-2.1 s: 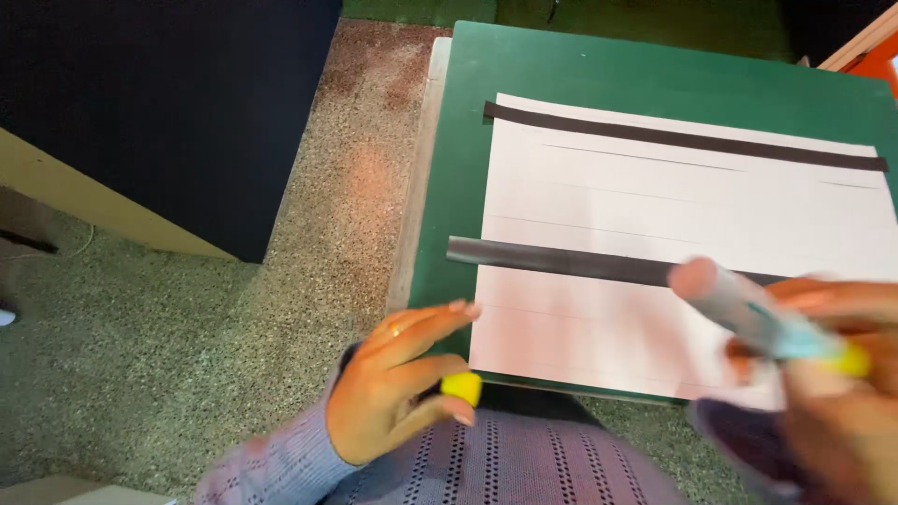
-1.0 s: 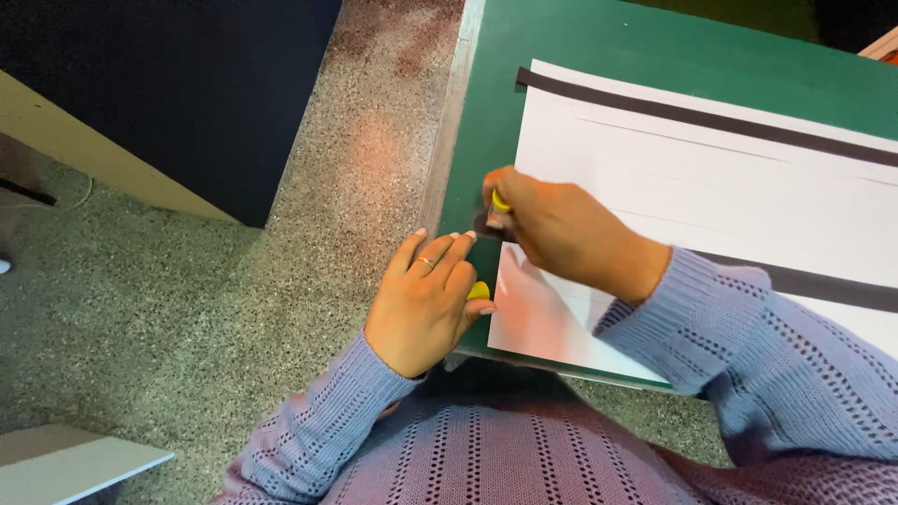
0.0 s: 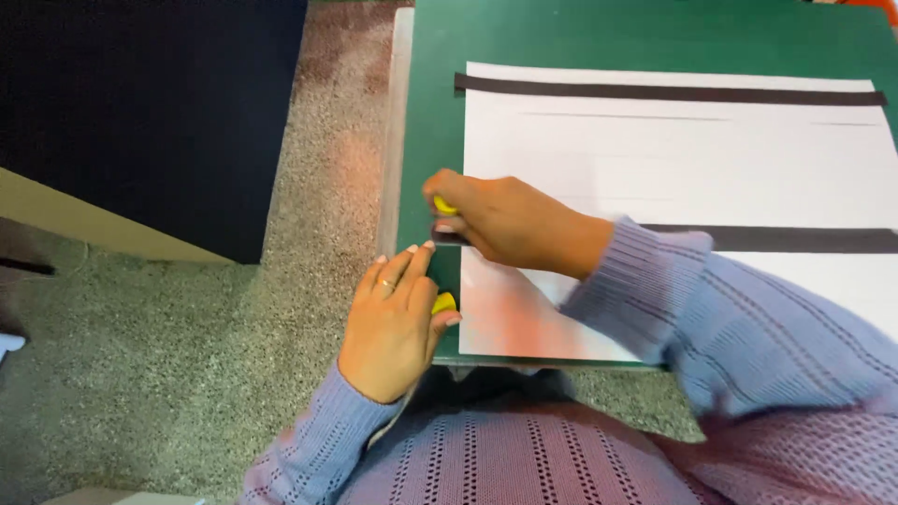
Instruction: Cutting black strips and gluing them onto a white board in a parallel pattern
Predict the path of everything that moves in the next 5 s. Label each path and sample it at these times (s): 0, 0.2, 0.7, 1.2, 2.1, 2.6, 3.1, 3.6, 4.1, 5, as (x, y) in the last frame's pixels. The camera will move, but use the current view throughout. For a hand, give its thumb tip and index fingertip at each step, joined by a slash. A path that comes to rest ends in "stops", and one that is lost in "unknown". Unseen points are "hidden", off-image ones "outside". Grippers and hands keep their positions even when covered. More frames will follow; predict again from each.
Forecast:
glue stick: (445, 210) (507, 223) (562, 228) (537, 224) (599, 228) (565, 234) (668, 235) (604, 220) (630, 217) (748, 231)
yellow glue stick cap: (443, 303) (445, 304) (444, 305) (446, 311) (482, 302) (484, 299) (480, 304) (477, 302) (475, 303) (469, 301)
left hand: (465, 317)/(427, 298) (467, 318)/(429, 299) (467, 314)/(428, 300) (470, 329)/(433, 304) (502, 315)/(468, 292) (501, 312)/(467, 291) (491, 312)/(464, 291) (488, 311)/(465, 284) (486, 311)/(461, 288) (477, 308)/(453, 286)
right hand: (441, 227)/(448, 207) (496, 239)/(498, 220) (546, 243)/(541, 221) (530, 234)/(533, 221) (586, 242)/(601, 233) (564, 252)/(560, 240) (661, 246)/(648, 238) (615, 235)/(600, 228) (657, 235)/(627, 227) (772, 253)/(731, 236)

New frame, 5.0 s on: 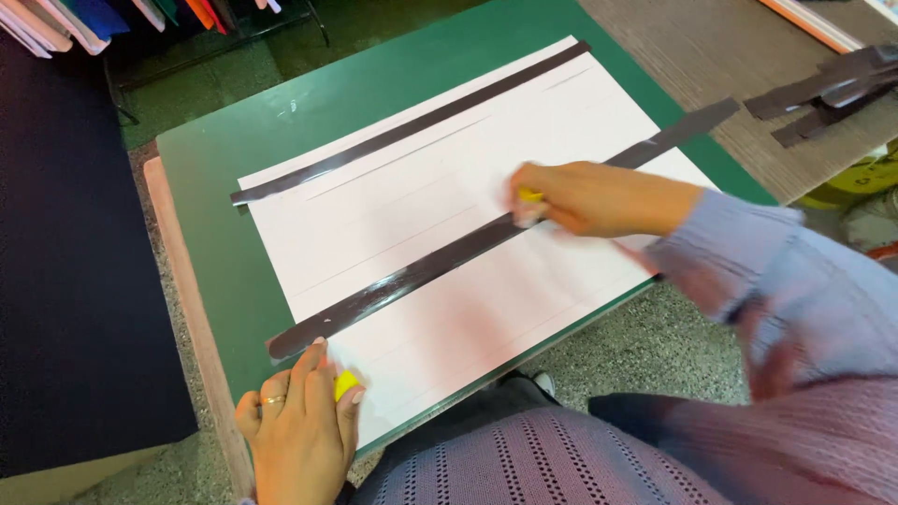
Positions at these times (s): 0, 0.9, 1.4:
glue stick: (528, 199) (532, 208) (457, 245)
right hand: (553, 207)/(519, 210) (534, 216)/(520, 212) (496, 251)/(452, 249)

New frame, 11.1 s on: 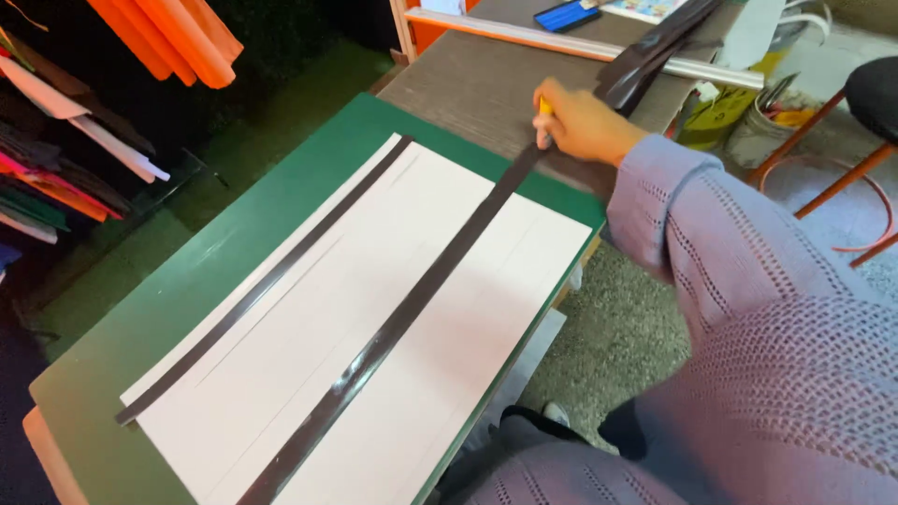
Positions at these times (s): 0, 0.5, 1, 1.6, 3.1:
glue stick: (544, 118) (540, 111) (641, 134) outside (529, 67)
yellow glue stick cap: hidden hidden outside (365, 464) (529, 46)
long black strip: (400, 321) (400, 321) (412, 305) (398, 309) (398, 309)
right hand: (540, 112)/(538, 103) (533, 123)/(529, 110) (624, 177)/(666, 157) outside (557, 98)/(555, 66)

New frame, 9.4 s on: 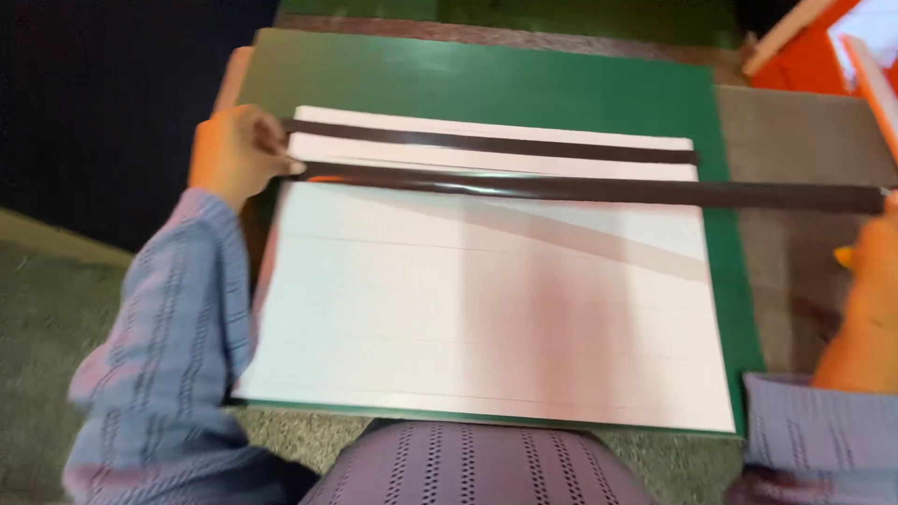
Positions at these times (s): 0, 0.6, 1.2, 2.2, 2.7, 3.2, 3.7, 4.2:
long black strip: (589, 191) (527, 188) (513, 193) (530, 195) (540, 194) (551, 193) stops
left hand: (297, 170)/(279, 148) (289, 165)/(266, 145) (284, 169)/(259, 145) (294, 171)/(266, 160) (251, 148)/(248, 157) (294, 235)/(297, 168) (304, 229)/(321, 174) (305, 229)/(319, 176)
right hand: (845, 229)/(871, 265) (838, 217)/(832, 193) (809, 221)/(802, 206) (810, 215)/(810, 205) unknown

